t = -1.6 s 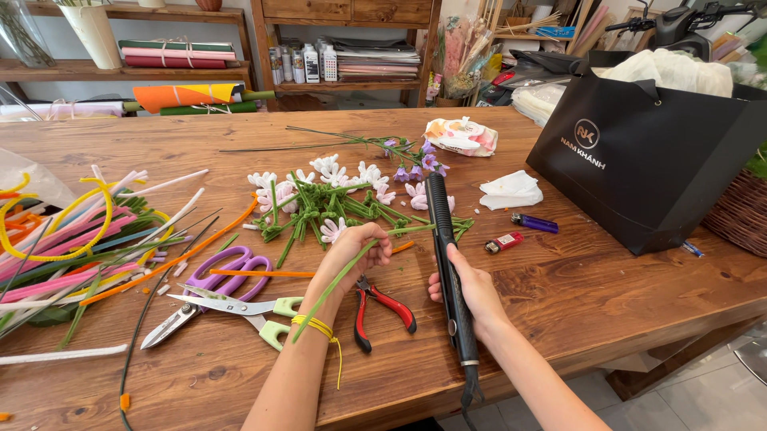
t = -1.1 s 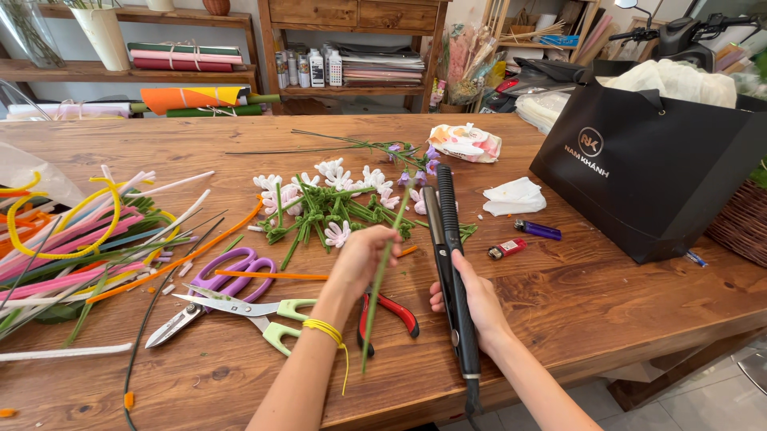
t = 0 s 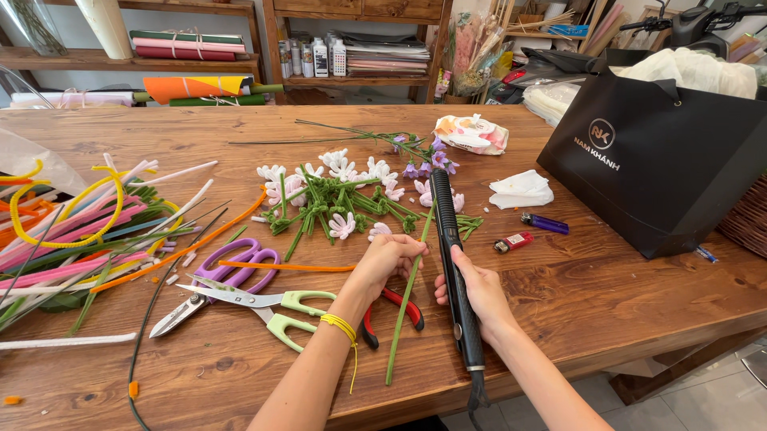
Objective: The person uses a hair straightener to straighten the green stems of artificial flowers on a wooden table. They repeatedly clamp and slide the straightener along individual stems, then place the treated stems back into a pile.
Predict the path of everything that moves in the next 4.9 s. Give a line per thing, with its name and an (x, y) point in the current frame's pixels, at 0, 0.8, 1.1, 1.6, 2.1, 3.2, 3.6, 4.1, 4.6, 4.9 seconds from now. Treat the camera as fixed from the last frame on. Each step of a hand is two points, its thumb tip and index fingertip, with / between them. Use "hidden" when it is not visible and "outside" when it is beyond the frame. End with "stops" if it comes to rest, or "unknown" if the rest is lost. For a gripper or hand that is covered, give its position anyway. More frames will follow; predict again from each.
long green pipe-cleaner stem: (407, 290) (377, 272) (370, 269) (357, 264) (348, 262) (387, 281) (386, 281) (382, 277) (369, 276) (365, 273)
left hand: (425, 246)/(424, 252) (409, 232)/(412, 239) (402, 229)/(407, 235) (390, 225)/(395, 231) (383, 224)/(387, 231) (410, 236)/(411, 242) (411, 234)/(412, 242) (413, 237)/(412, 247) (398, 239)/(395, 250) (383, 250)/(380, 262)

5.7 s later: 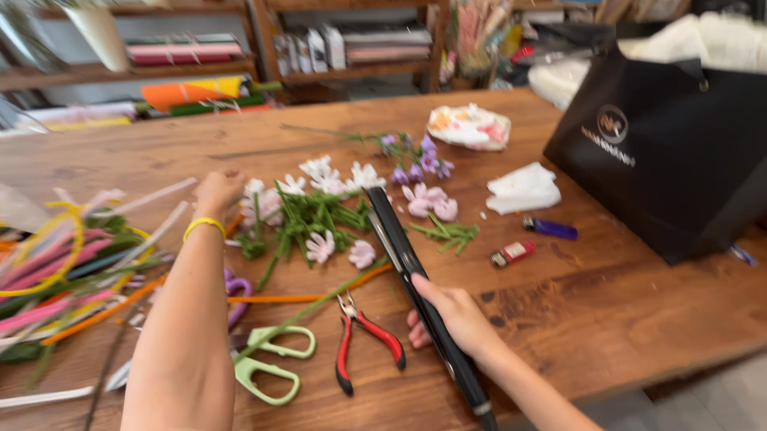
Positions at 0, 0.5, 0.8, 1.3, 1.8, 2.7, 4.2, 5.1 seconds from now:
black hair straightener: (425, 299) (429, 296) (426, 294) (423, 298) (436, 303) (487, 304) (442, 309) (441, 304)
white pipe-cleaner flower: (253, 188) (253, 188) (254, 185) (225, 133) (346, 223) (359, 240) (374, 250) (372, 248)
left hand: (244, 178)/(244, 177) (238, 183)/(238, 190) (247, 173)/(245, 177) (222, 137)/(230, 146) (358, 226)/(353, 211) (361, 235)/(353, 236) (377, 239)/(374, 241) (371, 241)/(373, 245)
right hand: (418, 277)/(412, 316) (412, 275)/(409, 308) (413, 273)/(410, 305) (412, 276)/(409, 313) (424, 294)/(423, 311) (498, 279)/(455, 293) (424, 329)/(428, 285) (424, 318)/(423, 295)

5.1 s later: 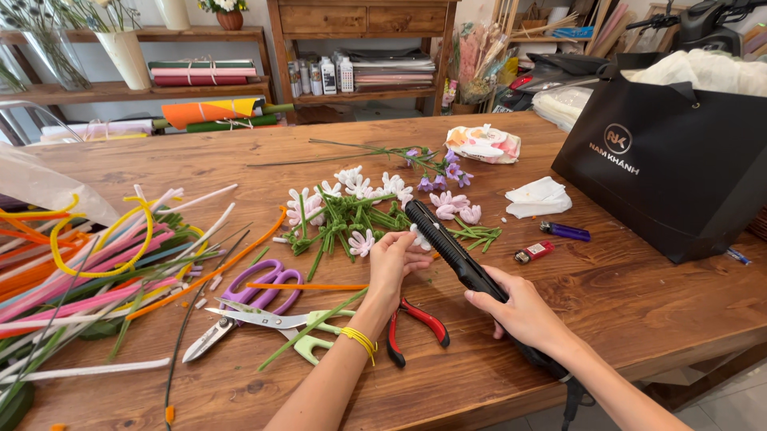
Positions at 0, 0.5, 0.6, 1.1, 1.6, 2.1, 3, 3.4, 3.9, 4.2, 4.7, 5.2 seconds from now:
white pipe-cleaner flower: (419, 236) (424, 244) (422, 245) (414, 251) stops
left hand: (413, 234)/(414, 238) (417, 244)/(419, 255) (420, 247)/(421, 260) (416, 258)/(422, 269) (414, 258)/(421, 270) (415, 257)/(420, 269) (416, 252)/(420, 264) stops
right hand: (468, 296)/(464, 279) (472, 298)/(476, 302) (473, 300)/(481, 310) (468, 306)/(474, 301) (470, 306)/(474, 304) (470, 304)/(473, 302) (469, 306)/(471, 293) stops

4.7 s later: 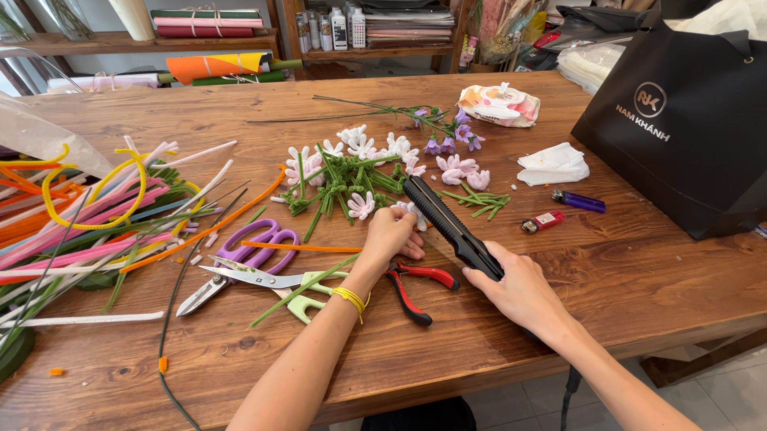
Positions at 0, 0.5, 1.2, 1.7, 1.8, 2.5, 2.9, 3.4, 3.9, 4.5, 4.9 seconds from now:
black hair straightener: (481, 260) (481, 260) (481, 260) (480, 260) (479, 260) (482, 260) (496, 257) (477, 265) (479, 261) (482, 256) (482, 256)
white pipe-cleaner flower: (412, 214) (413, 214) (412, 214) (414, 214) (413, 214) (419, 217) (415, 206) (411, 195) (419, 198) stops
left hand: (416, 219)/(420, 225) (415, 218)/(420, 226) (417, 217)/(420, 226) (416, 222)/(421, 229) (416, 222)/(421, 229) (414, 216)/(413, 213) (403, 209)/(406, 207) (410, 198)/(402, 201) (419, 202)/(412, 203) (423, 204)/(428, 215) (422, 207)/(427, 218)
right hand: (466, 271)/(473, 254) (466, 272)/(473, 255) (466, 271)/(473, 254) (467, 273)/(477, 249) (467, 273)/(477, 249) (467, 272)/(473, 252) (476, 264)/(477, 252) (462, 270)/(472, 281) (462, 267)/(464, 268) (467, 268)/(465, 252) (467, 268)/(467, 250)

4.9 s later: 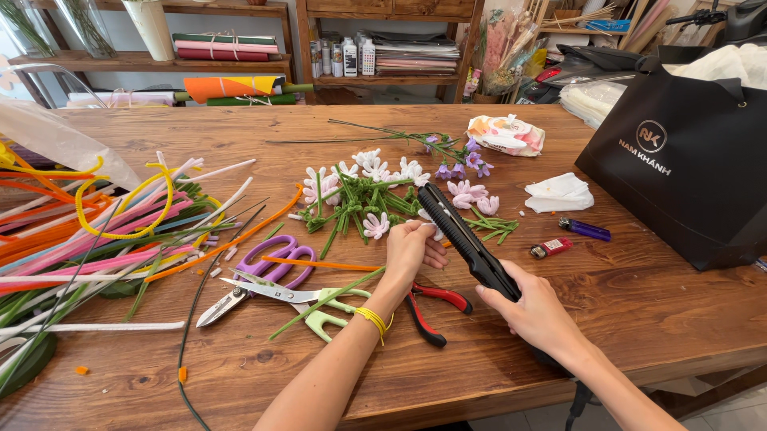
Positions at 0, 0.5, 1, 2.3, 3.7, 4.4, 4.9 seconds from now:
white pipe-cleaner flower: (433, 223) (432, 223) (426, 228) (424, 236) stops
left hand: (435, 229)/(440, 240) (433, 232)/(438, 241) (432, 235)/(437, 244) (423, 233)/(429, 243) (426, 244)/(432, 256) (428, 233)/(433, 255) (417, 227)/(419, 232)

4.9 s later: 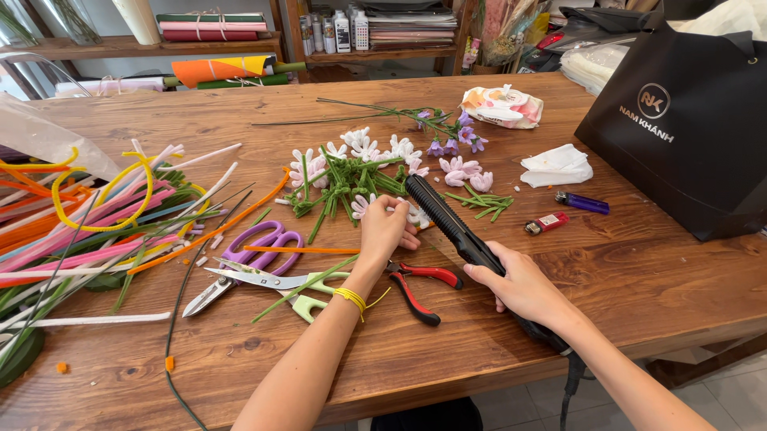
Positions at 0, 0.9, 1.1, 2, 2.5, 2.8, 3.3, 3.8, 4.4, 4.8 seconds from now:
white pipe-cleaner flower: (416, 215) (416, 218) (416, 218) (420, 216) (404, 192) (407, 191) (432, 202) (434, 206) (434, 212) (434, 216)
left hand: (405, 205)/(408, 211) (406, 209)/(408, 213) (407, 210)/(408, 213) (405, 214)/(409, 219) (395, 204)/(392, 204) (408, 203)/(403, 203) (430, 214)/(432, 215) (432, 213)/(436, 223) (436, 224)/(436, 233) (434, 228)/(437, 237)

